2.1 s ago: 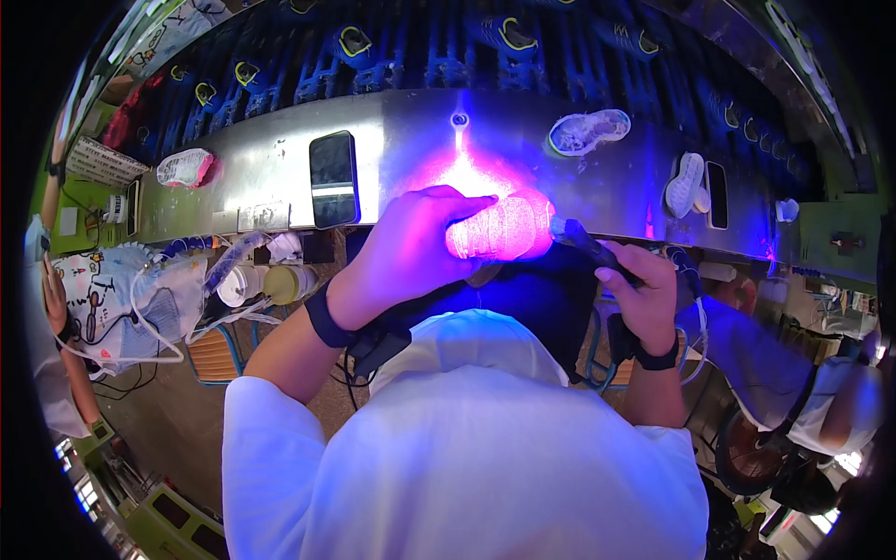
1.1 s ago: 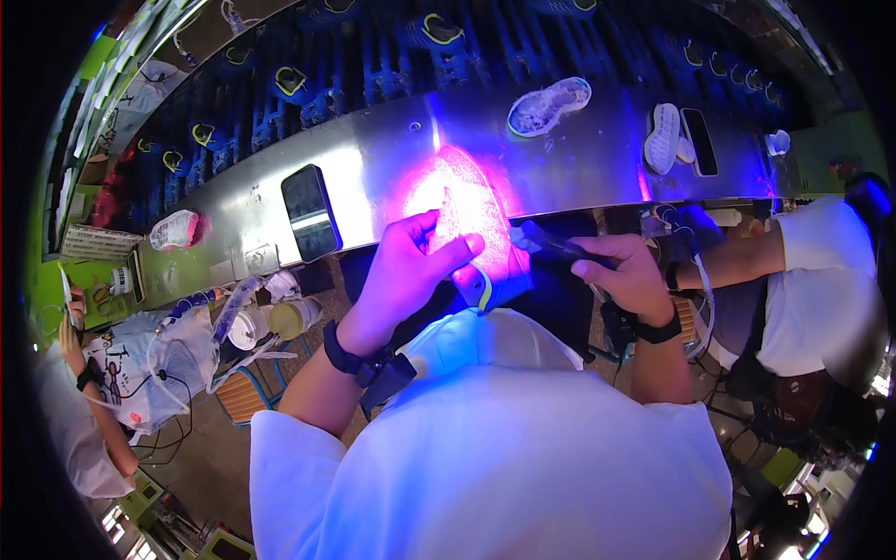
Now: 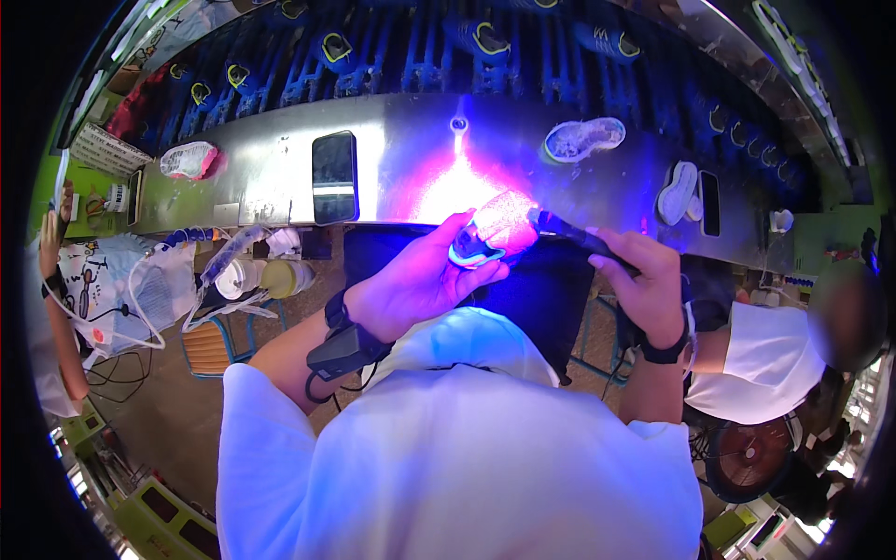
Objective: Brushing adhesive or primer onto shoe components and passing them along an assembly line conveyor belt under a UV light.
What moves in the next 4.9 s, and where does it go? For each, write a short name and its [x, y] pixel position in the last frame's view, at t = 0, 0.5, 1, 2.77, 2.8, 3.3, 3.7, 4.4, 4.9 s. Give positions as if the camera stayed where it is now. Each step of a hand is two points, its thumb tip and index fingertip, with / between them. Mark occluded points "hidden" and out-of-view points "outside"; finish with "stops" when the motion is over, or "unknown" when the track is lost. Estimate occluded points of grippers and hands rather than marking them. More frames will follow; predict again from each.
black-handled adhesive brush: [574, 234] [578, 208] [589, 210] [631, 220] [629, 214] [604, 212] [587, 237] [607, 263] [607, 262]
blue shoe upper with yellow trim: [497, 228] [508, 205] [545, 218] [400, 38] stops
blue shoe upper with yellow trim: [482, 38] [482, 38] [482, 38] [489, 69] [493, 79] [631, 276] [622, 267] [630, 236] [622, 226]
left hand: [463, 206]/[502, 226] [480, 227]/[486, 185] [504, 254]/[493, 190] [473, 84]/[462, 75] [481, 108]/[469, 87] [496, 255]/[528, 250] [503, 255]/[533, 249] [508, 241]/[557, 225] [508, 246]/[551, 207]
right hand: [597, 262]/[596, 228] [588, 236]/[594, 206] [599, 240]/[605, 210] [624, 241]/[629, 217] [622, 237]/[627, 214] [609, 246]/[615, 204] [595, 269]/[599, 230] [610, 290]/[610, 256] [609, 288]/[603, 256]

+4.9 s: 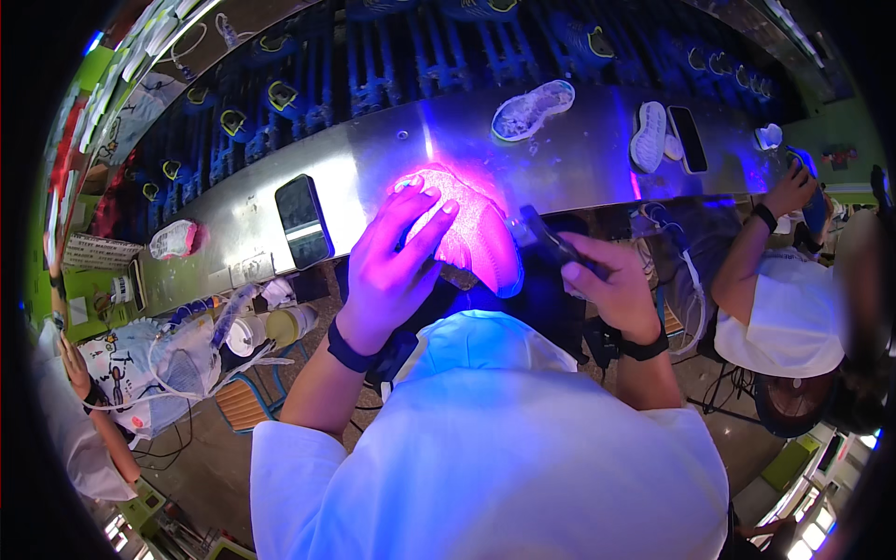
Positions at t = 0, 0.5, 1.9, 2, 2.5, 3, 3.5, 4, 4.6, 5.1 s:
black-handled adhesive brush: [557, 244] [554, 242] [534, 213] [537, 228] [554, 231] [557, 214] [532, 193] [550, 195] [544, 212] [588, 175]
blue shoe upper with yellow trim: [469, 231] [447, 213] [467, 231] [470, 227] [477, 210] [466, 205] [456, 217] [472, 214] [446, 153] [368, 67]
left hand: [439, 258]/[459, 209] [429, 246]/[437, 189] [470, 250]/[467, 231] [467, 239]/[467, 227] [466, 216]/[456, 202] [448, 194]/[463, 209] [425, 211]/[465, 209] [448, 217]/[504, 233] [455, 194]/[430, 134] [381, 57]/[357, 70]
right hand: [564, 273]/[552, 238] [558, 270]/[549, 236] [549, 236]/[542, 203] [548, 249]/[540, 217] [572, 249]/[559, 221] [579, 235]/[572, 206] [558, 214]/[549, 182] [562, 214]/[549, 182] [557, 231]/[548, 195] [593, 202]/[595, 176]

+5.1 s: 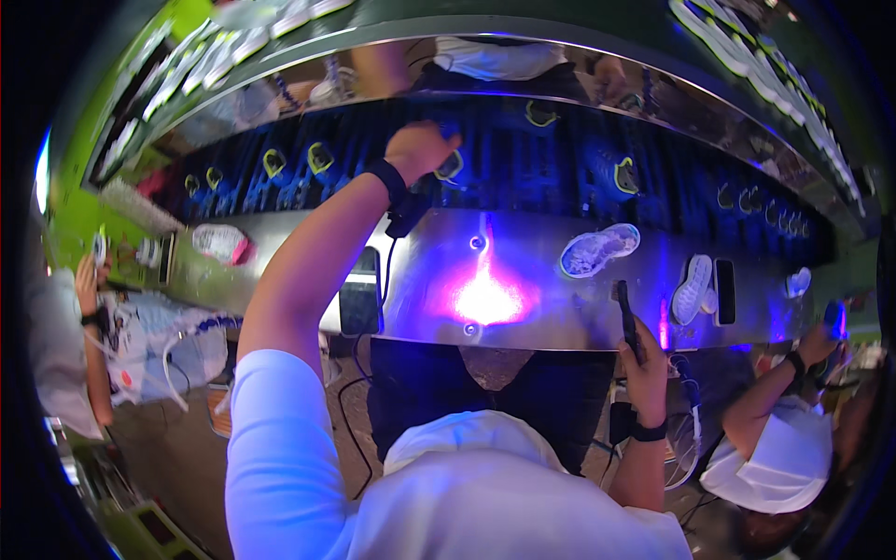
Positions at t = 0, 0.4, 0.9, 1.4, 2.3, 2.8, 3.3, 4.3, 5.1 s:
black-handled adhesive brush: [629, 319] [634, 305] [608, 289] [616, 284] [611, 288] [618, 284] [626, 296] [567, 367] [589, 385]
blue shoe upper with yellow trim: [447, 154] [414, 148] [404, 152] [388, 160] stops
blue shoe upper with yellow trim: [529, 113] [529, 113] [518, 110] [546, 220] [485, 167] [464, 151] stops
blue shoe upper with yellow trim: [615, 171] [615, 171] [615, 171] [615, 171] [615, 171] [565, 191] [481, 283] [505, 410] [522, 375]
left hand: [461, 142]/[434, 146] [443, 130]/[427, 124] [506, 124]/[520, 108] [527, 249]/[546, 187] [530, 148]/[566, 122] [553, 183]/[573, 179] [492, 294]/[484, 256] [481, 407]/[506, 406] [484, 370]/[526, 361]
right hand: [626, 347]/[635, 320] [628, 330]/[634, 309] [605, 320]/[614, 300] [611, 311]/[617, 292] [605, 316]/[609, 299] [611, 311]/[616, 292] [616, 323]/[625, 303] [575, 391]/[579, 358] [595, 411]/[593, 380]

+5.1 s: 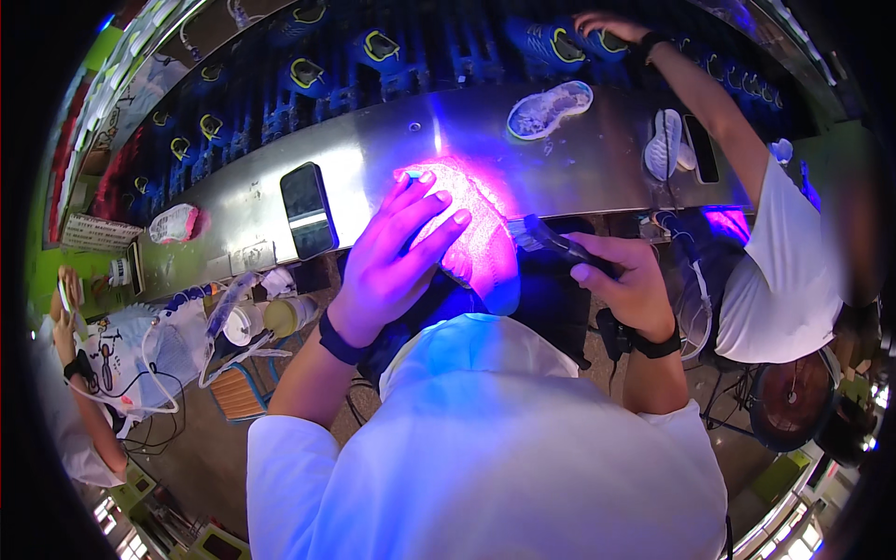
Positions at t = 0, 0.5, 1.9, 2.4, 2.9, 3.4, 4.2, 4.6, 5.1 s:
black-handled adhesive brush: [563, 245] [559, 262] [542, 219] [557, 253] [535, 234] [527, 226] [529, 220] [554, 234] [603, 172]
blue shoe upper with yellow trim: [473, 235] [465, 222] [464, 237] [451, 224] [426, 237] [438, 245] [441, 250] [444, 222] [387, 47]
left hand: [435, 246]/[474, 217] [438, 250]/[457, 197] [478, 261]/[471, 243] [465, 229]/[462, 213] [423, 216]/[440, 238] [417, 222]/[446, 219] [418, 228]/[476, 243] [431, 210]/[486, 216] [406, 34]/[388, 41]
right hand: [577, 275]/[567, 238] [565, 287]/[554, 256] [552, 245]/[545, 208] [576, 276]/[565, 245] [564, 253]/[548, 215] [572, 247]/[548, 209] [562, 240]/[539, 201] [558, 244]/[550, 215] [609, 199]/[615, 174]

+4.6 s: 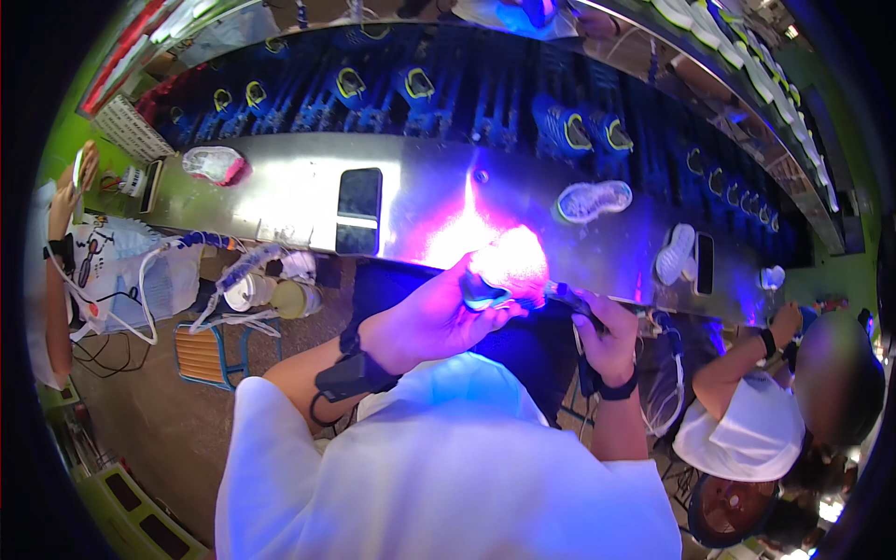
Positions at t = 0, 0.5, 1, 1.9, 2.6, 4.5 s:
black-handled adhesive brush: [577, 305] [622, 264] hidden hidden hidden [577, 205]
blue shoe upper with yellow trim: [507, 269] [470, 98] [505, 95] hidden hidden [356, 74]
left hand: [487, 253]/[528, 274] [496, 84]/[477, 83] [518, 104]/[505, 97] [301, 141]/[293, 161] [320, 160]/[331, 147] unknown
right hand: [577, 314]/[579, 288] [621, 287]/[632, 268] [641, 247]/[648, 233] [688, 129]/[674, 118] [525, 163]/[527, 142] [582, 292]/[594, 276]

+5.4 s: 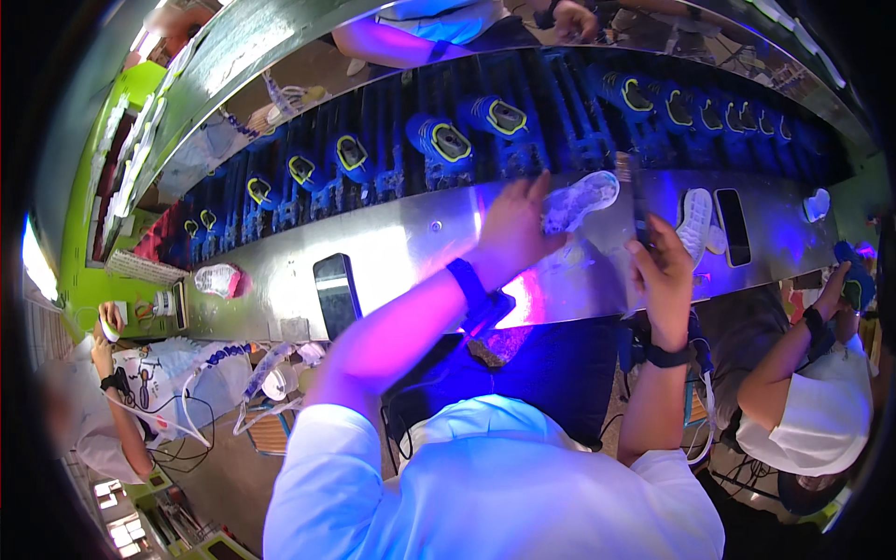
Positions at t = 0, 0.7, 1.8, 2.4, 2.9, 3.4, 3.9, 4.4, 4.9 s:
black-handled adhesive brush: [637, 210] [632, 259] [607, 234] hidden hidden hidden hidden [286, 533] [566, 340]
white sole with glue residue: [578, 203] [563, 212] [551, 210] stops
left hand: [561, 232]/[538, 170] [531, 218]/[550, 161] [419, 130]/[399, 135] [423, 495]/[432, 482] [467, 443]/[463, 424] [463, 455]/[459, 436] [473, 465]/[470, 446] [177, 449]/[169, 438] [396, 207]/[394, 193]
right hand: [631, 246]/[637, 218] [620, 295]/[626, 270] [614, 254]/[624, 227] [495, 471]/[489, 461] [371, 457]/[368, 451] [448, 449]/[445, 440] [498, 452]/[495, 443] [511, 419]/[513, 410] [604, 270]/[618, 243]

